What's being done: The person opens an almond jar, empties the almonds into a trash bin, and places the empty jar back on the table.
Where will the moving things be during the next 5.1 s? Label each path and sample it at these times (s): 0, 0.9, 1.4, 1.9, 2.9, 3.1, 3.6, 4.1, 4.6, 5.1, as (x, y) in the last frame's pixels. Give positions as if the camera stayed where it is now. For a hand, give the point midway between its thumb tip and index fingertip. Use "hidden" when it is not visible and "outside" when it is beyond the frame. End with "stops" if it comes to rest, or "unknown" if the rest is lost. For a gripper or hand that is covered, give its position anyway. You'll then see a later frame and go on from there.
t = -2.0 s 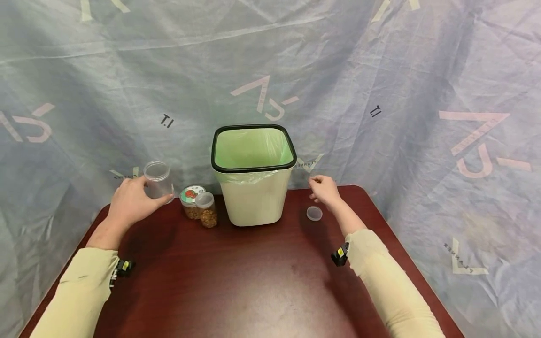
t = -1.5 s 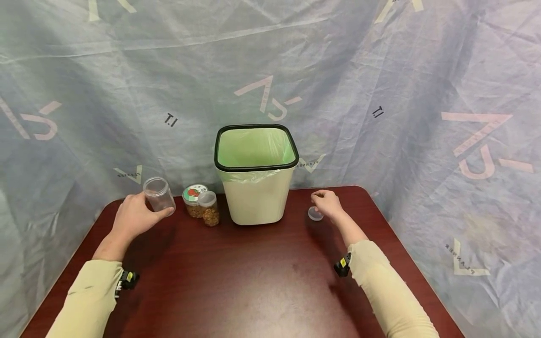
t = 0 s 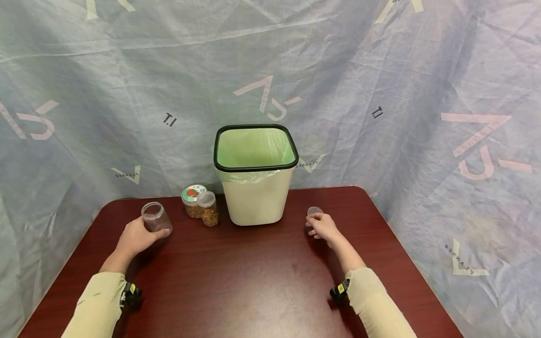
tall clear almond jar: (208, 209) (208, 209) (208, 209) (208, 209) (208, 209) (208, 208) (207, 209) (205, 216) (218, 226) (234, 238)
round translucent jar lid: (206, 198) (206, 198) (206, 198) (206, 198) (206, 199) (206, 199) (205, 200) (204, 207) (221, 215) (243, 231)
left hand: (161, 226) (160, 232) (152, 239) (159, 247) (209, 216) (211, 215) (209, 214) (208, 221) (218, 231) (232, 242)
right hand: (309, 217) (305, 222) (302, 224) (295, 226) (274, 228) (276, 230) (277, 231) (277, 233) (276, 235) (270, 234)

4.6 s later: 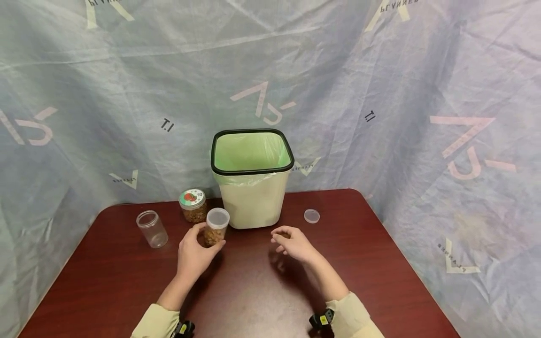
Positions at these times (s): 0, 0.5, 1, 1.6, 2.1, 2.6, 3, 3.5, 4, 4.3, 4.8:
tall clear almond jar: (216, 228) (231, 240) (240, 245) (249, 246) (249, 244) (249, 248) (250, 251) stops
round translucent jar lid: (218, 218) (241, 233) (253, 240) (264, 241) (266, 238) (267, 243) (268, 246) stops
left hand: (216, 234) (230, 244) (237, 249) (245, 252) (244, 249) (243, 253) (244, 256) (247, 260) stops
right hand: (273, 236) (267, 235) (263, 239) (260, 242) (261, 235) (261, 241) (262, 245) (262, 251) (265, 238) (268, 243) (264, 249)

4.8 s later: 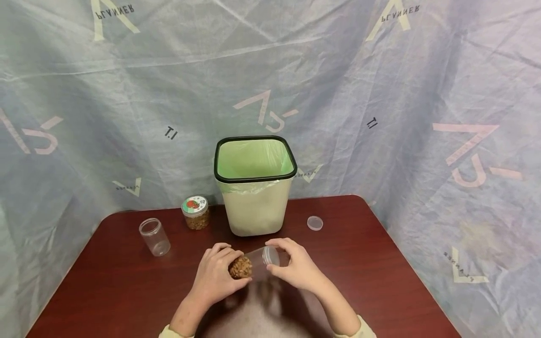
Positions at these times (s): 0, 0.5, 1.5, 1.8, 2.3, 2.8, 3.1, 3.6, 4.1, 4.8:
tall clear almond jar: (254, 262) (253, 264) (253, 267) (253, 269) (251, 268) (251, 268) (251, 269) (250, 270) (248, 269) (240, 271)
round translucent jar lid: (272, 256) (272, 257) (272, 262) (272, 265) (271, 264) (271, 262) (271, 265) (271, 267) (278, 265) (295, 249)
left hand: (247, 269) (248, 269) (247, 272) (247, 273) (246, 273) (246, 272) (246, 274) (244, 274) (240, 274) (233, 277)
right hand: (267, 257) (268, 253) (267, 263) (267, 266) (270, 250) (269, 259) (267, 264) (268, 268) (277, 266) (295, 251)

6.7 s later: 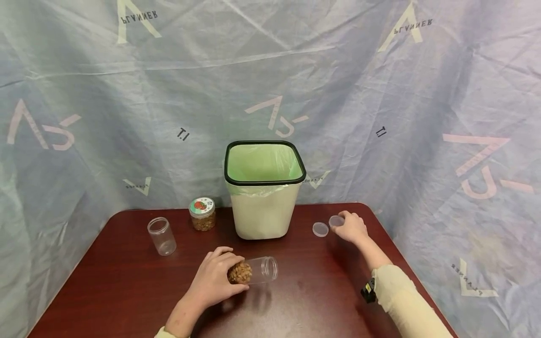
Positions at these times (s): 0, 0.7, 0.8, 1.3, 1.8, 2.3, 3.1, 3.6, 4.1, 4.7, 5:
tall clear almond jar: (253, 270) (254, 272) (254, 273) (256, 275) (254, 278) (254, 278) (257, 281) (259, 281) (259, 280) (256, 271) (250, 259)
left hand: (247, 276) (248, 276) (248, 277) (250, 279) (248, 282) (248, 283) (252, 285) (253, 285) (254, 284) (251, 276) (245, 263)
right hand: (337, 221) (340, 221) (341, 222) (342, 227) (342, 229) (343, 226) (328, 173) (311, 152) (296, 153) (299, 156) (299, 156)

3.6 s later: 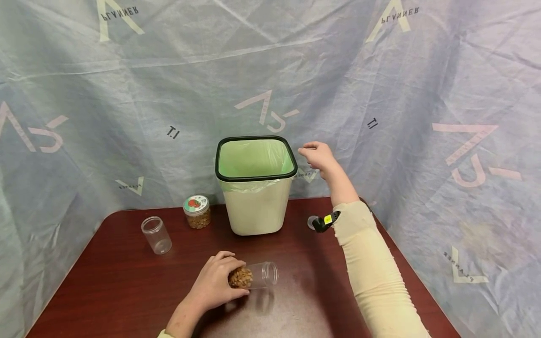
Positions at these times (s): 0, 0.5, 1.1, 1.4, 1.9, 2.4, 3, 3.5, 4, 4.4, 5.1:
tall clear almond jar: (253, 276) (253, 275) (250, 267) (244, 255) (230, 220) (227, 186) (223, 153) (219, 146) (218, 140) (223, 140) (227, 144)
left hand: (248, 280) (248, 280) (244, 271) (238, 259) (224, 223) (219, 189) (213, 157) (209, 148) (205, 143) (210, 142) (216, 142)
right hand: (302, 147) (287, 148) (291, 151) stops

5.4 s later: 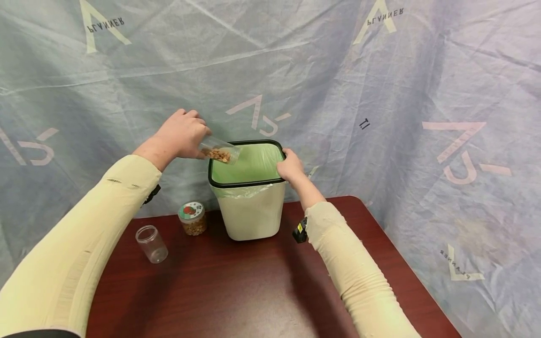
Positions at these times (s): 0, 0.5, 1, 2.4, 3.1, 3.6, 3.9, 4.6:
tall clear almond jar: (219, 150) (217, 149) (218, 149) (219, 148) (226, 151) (216, 138) (197, 136) (148, 145)
left hand: (206, 148) (205, 146) (205, 147) (210, 134) (220, 135) (197, 129) (180, 136) (146, 151)

